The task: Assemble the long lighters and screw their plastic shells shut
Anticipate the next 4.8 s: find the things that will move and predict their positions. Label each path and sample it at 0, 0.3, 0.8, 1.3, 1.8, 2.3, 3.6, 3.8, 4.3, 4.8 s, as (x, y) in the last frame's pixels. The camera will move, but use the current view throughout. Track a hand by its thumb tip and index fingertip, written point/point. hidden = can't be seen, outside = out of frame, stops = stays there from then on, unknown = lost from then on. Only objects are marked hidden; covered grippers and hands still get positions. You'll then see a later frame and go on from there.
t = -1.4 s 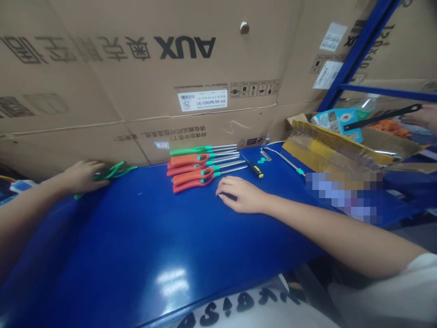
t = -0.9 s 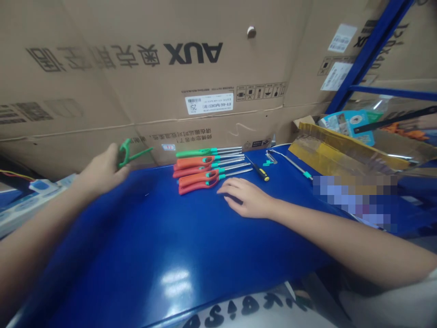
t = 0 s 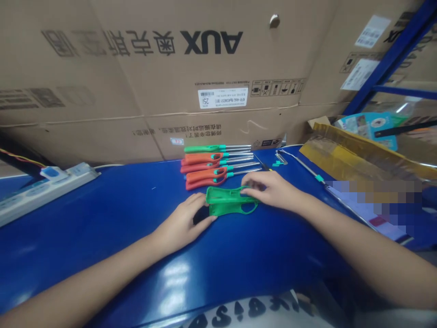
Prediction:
green lighter shell half (base): (231, 208) (235, 214) (229, 216) (225, 213) (227, 212) (226, 213) (224, 212) (225, 212) (223, 212) (221, 212)
metal lighter tube with teal tip and wire: (308, 169) (308, 169) (308, 169) (308, 169) (308, 169) (298, 164) (250, 193) (246, 197) (242, 199) (242, 199)
left hand: (215, 216)/(219, 202) (211, 209)/(216, 200) (211, 215)/(219, 206) (205, 213)/(220, 204) (199, 216)/(218, 210) (208, 224)/(219, 206) (210, 215)/(210, 199) (212, 219)/(214, 202) (211, 219)/(215, 209) (215, 224)/(219, 202)
right hand: (242, 192)/(244, 191) (243, 203)/(246, 203) (239, 208)/(234, 199) (239, 203)/(237, 200) (250, 177)/(250, 180) (298, 164)/(301, 164) (244, 198)/(248, 197) (243, 201)/(245, 199) (246, 201)/(245, 202) (244, 200)/(241, 202)

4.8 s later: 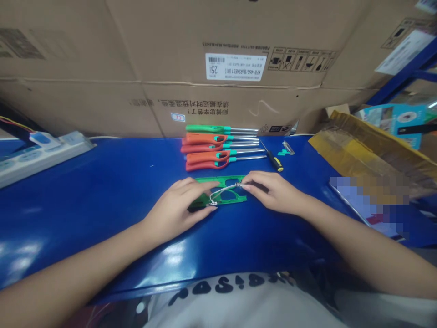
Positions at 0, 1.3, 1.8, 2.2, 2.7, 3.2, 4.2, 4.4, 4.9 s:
green lighter shell half (base): (220, 197) (219, 197) (221, 198) (221, 197) (219, 198) (218, 200) (214, 207) stops
metal lighter tube with teal tip and wire: (242, 186) (247, 196) (247, 199) (246, 198) (239, 199) (239, 201) hidden hidden hidden
left hand: (213, 207)/(219, 187) (211, 200)/(219, 194) (212, 199)/(217, 195) (212, 198)/(216, 195) (210, 200)/(215, 196) (210, 200)/(214, 196) (213, 208)/(217, 196) (213, 213)/(219, 195) (213, 210)/(220, 198)
right hand: (244, 187)/(241, 189) (252, 197)/(250, 199) (252, 198)/(253, 201) (249, 196)/(257, 202) (241, 199)/(246, 198) (240, 201)/(249, 200) (223, 200)/(215, 199) (226, 199)/(217, 200) (231, 203)/(218, 201)

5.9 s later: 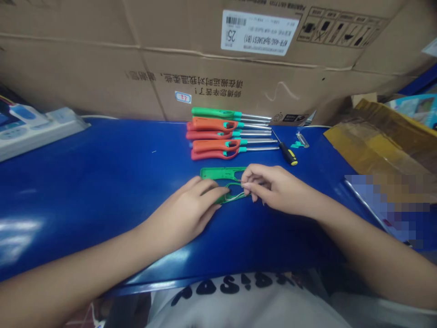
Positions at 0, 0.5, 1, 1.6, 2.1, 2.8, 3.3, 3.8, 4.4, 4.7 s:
metal lighter tube with teal tip and wire: (242, 195) (239, 196) (239, 196) (239, 197) (240, 196) (241, 195) (240, 197) (241, 197) (247, 195) (270, 187)
left hand: (220, 204)/(230, 194) (218, 205)/(230, 200) (217, 205)/(229, 200) (216, 205)/(228, 201) (216, 205)/(227, 202) (217, 205)/(234, 198) (217, 206)/(235, 198) (216, 206)/(236, 199) (214, 205)/(237, 199) (216, 203)/(233, 196)
right hand: (244, 187)/(245, 190) (244, 191)/(243, 195) (240, 191)/(246, 196) (239, 193)/(245, 196) (242, 192)/(245, 197) (242, 191)/(243, 195) (243, 193)/(243, 200) (242, 193)/(242, 200) (248, 201)/(241, 202) (273, 162)/(258, 164)

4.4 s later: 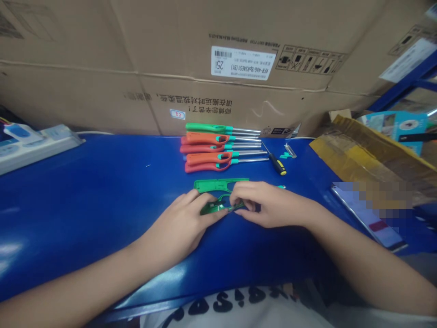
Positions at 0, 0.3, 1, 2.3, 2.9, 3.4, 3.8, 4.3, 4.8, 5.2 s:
metal lighter tube with teal tip and wire: (240, 206) (261, 197) (261, 197) (261, 197) (261, 197) hidden hidden hidden hidden hidden
small teal plastic trigger: (285, 156) (285, 155) (287, 152) (230, 195) (229, 197) (228, 200) (225, 201) (222, 203) stops
left hand: (208, 218)/(230, 211) (210, 216)/(226, 208) (208, 216)/(227, 211) (216, 207)/(217, 209) (216, 206)/(214, 209) (217, 217)/(218, 218) (216, 209)/(219, 204) (212, 205)/(215, 202) stops
right hand: (241, 212)/(234, 213) (262, 174)/(248, 177) (288, 158)/(283, 156) (242, 195)/(241, 197) (241, 199)/(241, 202) (239, 202)/(240, 205) (236, 203)/(236, 207) (232, 206)/(235, 208) (240, 204)/(235, 209) (232, 207)/(233, 209)

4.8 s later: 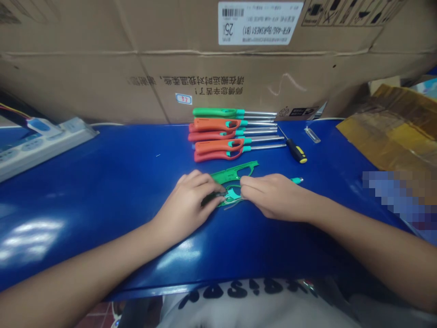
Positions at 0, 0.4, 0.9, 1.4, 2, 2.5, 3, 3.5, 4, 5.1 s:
left hand: (223, 198)/(225, 195) (223, 198)/(225, 195) (225, 206)/(225, 196) (224, 205)/(226, 195) (224, 205)/(236, 192) (222, 205)/(234, 194) (217, 208)/(231, 196) (209, 210)/(234, 195) (219, 210)/(225, 198) (221, 207)/(227, 194)
right hand: (253, 194)/(247, 200) (244, 197)/(245, 199) (248, 197)/(249, 202) (255, 198)/(248, 205) (247, 197)/(244, 200) (243, 201)/(243, 201) (242, 194)/(245, 193) (240, 198)/(244, 199) stops

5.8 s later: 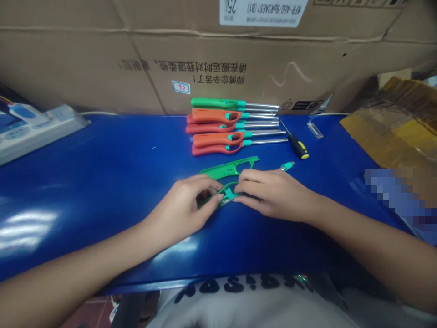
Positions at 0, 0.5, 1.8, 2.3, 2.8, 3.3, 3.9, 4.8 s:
green lighter shell half (base): (224, 196) (223, 191) (232, 188) (232, 191) (230, 192) (231, 191) stops
metal lighter tube with teal tip and wire: hidden hidden (282, 184) (282, 184) (282, 184) (308, 182) stops
small clear gas tank: (315, 130) hidden (318, 125) (301, 112) (211, 182) (212, 188) (216, 191) (217, 190)
left hand: (223, 196)/(224, 197) (222, 198)/(224, 184) (217, 198)/(230, 187) (225, 201)/(236, 183) (227, 185)/(233, 181) (230, 190)/(225, 192) (228, 196)/(234, 187) (229, 196)/(229, 188)
right hand: (238, 199)/(238, 196) (242, 190)/(243, 188) (309, 129)/(302, 118) (299, 126)/(302, 125) (231, 207)/(229, 195) (241, 198)/(241, 199) (239, 195)/(230, 194) (239, 189)/(237, 194)

